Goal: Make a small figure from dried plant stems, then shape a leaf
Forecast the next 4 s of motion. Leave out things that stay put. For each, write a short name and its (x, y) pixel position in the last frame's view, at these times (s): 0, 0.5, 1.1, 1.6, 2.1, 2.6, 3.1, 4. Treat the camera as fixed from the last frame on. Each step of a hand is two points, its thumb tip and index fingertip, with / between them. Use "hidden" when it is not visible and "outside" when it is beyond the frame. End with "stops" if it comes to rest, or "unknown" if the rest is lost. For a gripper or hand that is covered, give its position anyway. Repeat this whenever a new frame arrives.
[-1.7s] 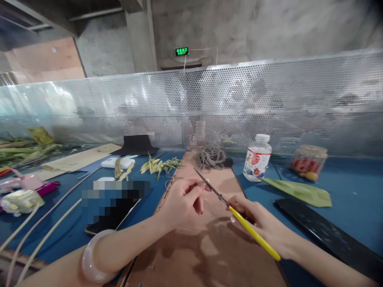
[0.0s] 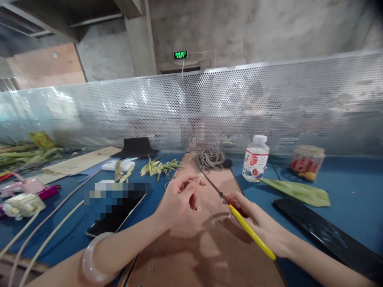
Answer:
scissors with red and yellow handles: (229, 205) (231, 201) (233, 198) stops
tiny dried plant stem figure: (200, 179) (218, 209) (226, 224) (226, 222) (226, 225) (229, 226) (228, 227) (227, 231)
left hand: (199, 179)/(203, 186) (216, 211)/(217, 221) (222, 227)/(223, 239) (222, 221)/(224, 233) (223, 225)/(223, 235) (224, 226)/(227, 238) (225, 223)/(226, 235) (226, 231)/(223, 247)

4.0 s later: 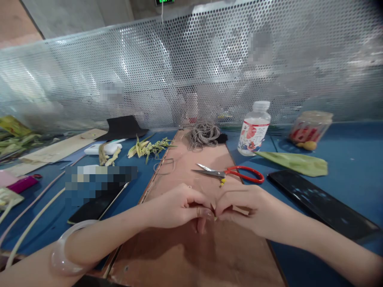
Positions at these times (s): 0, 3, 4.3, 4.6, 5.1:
broad green corn husk leaf: (296, 163) (296, 163) (212, 159) (215, 164) (214, 170)
tiny dried plant stem figure: (214, 214) (41, 233) hidden hidden hidden
left hand: (213, 214)/(210, 229) (58, 215)/(46, 196) (203, 171)/(203, 169) (208, 170)/(207, 177) (211, 177)/(213, 176)
right hand: (220, 212)/(220, 223) outside (225, 150)/(220, 153) (226, 151)/(222, 152) (215, 163)/(216, 156)

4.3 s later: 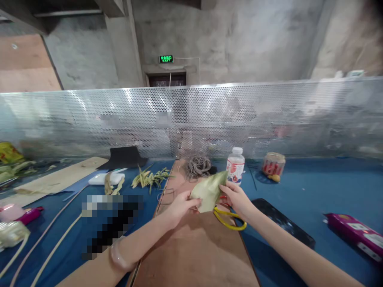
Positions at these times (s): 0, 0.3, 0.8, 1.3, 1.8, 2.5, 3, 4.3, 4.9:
scissors with red and yellow handles: (223, 212) (223, 212) (223, 212) (223, 212) (220, 207) (213, 205) (198, 211) (194, 212) (198, 210)
broad green corn husk leaf: (209, 191) (213, 195) (214, 201) (216, 201) (185, 173) (181, 169) (169, 165) (178, 168) (182, 165)
left hand: (205, 202)/(203, 200) (208, 201)/(207, 207) (211, 207)/(212, 206) (212, 215)/(215, 196) (189, 187)/(185, 178) (185, 184)/(183, 174) (178, 178)/(173, 167) (187, 187)/(182, 172) (189, 185)/(186, 169)
right hand: (219, 186)/(216, 187) (220, 186)/(217, 186) (212, 196)/(213, 190) (213, 195)/(212, 194) (218, 210)/(224, 203) (221, 211)/(222, 203) (201, 219)/(208, 215) (202, 215)/(205, 213) (205, 208)/(207, 213)

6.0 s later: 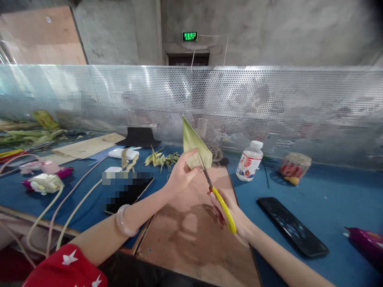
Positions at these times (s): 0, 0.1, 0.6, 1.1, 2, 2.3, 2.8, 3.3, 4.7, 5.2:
scissors with red and yellow handles: (213, 190) (212, 189) (212, 189) (213, 189) (233, 183) (236, 190) (242, 180) (232, 183) (233, 182) (235, 182)
broad green corn husk leaf: (195, 146) (195, 145) (197, 145) (194, 145) (211, 166) (207, 165) (228, 176) (210, 183) (210, 197) (209, 201)
left hand: (200, 167)/(198, 150) (199, 167)/(198, 150) (199, 168)/(199, 151) (197, 166)/(195, 150) (212, 187)/(212, 167) (207, 185)/(207, 166) (219, 207)/(221, 176) (208, 183)/(208, 176) (211, 194)/(219, 176) (211, 195)/(218, 178)
right hand: (209, 193)/(210, 198) (209, 193)/(210, 198) (209, 193)/(210, 198) (209, 194)/(208, 197) (219, 185)/(225, 187) (220, 188)/(229, 181) (226, 184)/(234, 182) (216, 188)/(218, 183) (222, 187)/(228, 184) (222, 183)/(231, 181)

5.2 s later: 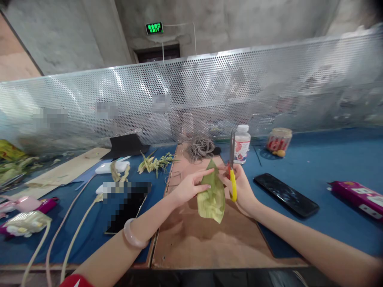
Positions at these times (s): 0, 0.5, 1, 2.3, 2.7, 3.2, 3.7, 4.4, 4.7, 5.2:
scissors with red and yellow handles: (232, 170) (230, 168) (232, 168) (231, 173) (236, 168) (243, 169) (244, 174) (238, 168) (213, 175) (204, 181)
broad green corn husk leaf: (211, 194) (210, 195) (211, 196) (218, 191) (221, 188) (220, 185) (218, 181) (194, 151) (172, 134) (168, 130)
left hand: (212, 188)/(215, 169) (206, 182)/(212, 173) (207, 183)/(211, 176) (210, 187)/(204, 185) (218, 201)/(210, 178) (220, 203)/(222, 192) (217, 195)/(213, 190) (197, 165)/(190, 166) (181, 153)/(175, 151) (177, 150)/(172, 149)
right hand: (219, 174)/(227, 169) (219, 174)/(227, 171) (219, 176)/(228, 172) (222, 173)/(230, 167) (226, 169)/(235, 165) (231, 168)/(239, 165) (231, 171)/(242, 166) (228, 167)/(232, 167) (207, 168)/(206, 181) (197, 186)/(201, 189)

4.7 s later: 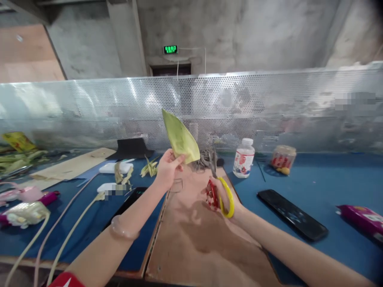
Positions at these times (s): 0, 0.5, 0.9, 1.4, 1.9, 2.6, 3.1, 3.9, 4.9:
scissors with red and yellow handles: (217, 183) (207, 188) (207, 190) (207, 190) (207, 189) (208, 189) (210, 189) stops
broad green corn husk leaf: (181, 139) (178, 134) (193, 142) (191, 145) (193, 144) (192, 145) (195, 147) (198, 148) (202, 152)
left hand: (187, 157)/(182, 155) (185, 154)/(179, 152) (194, 163)/(190, 162) (196, 164)/(192, 158) (196, 164)/(195, 157) (196, 165)/(195, 159) (198, 167)/(197, 162) (200, 168)/(199, 164) (202, 173)/(203, 166)
right hand: (211, 176)/(209, 189) (200, 192)/(204, 197) (199, 195)/(204, 196) (199, 193)/(204, 195) (200, 192)/(205, 196) (200, 194)/(207, 198) (202, 190)/(208, 198) stops

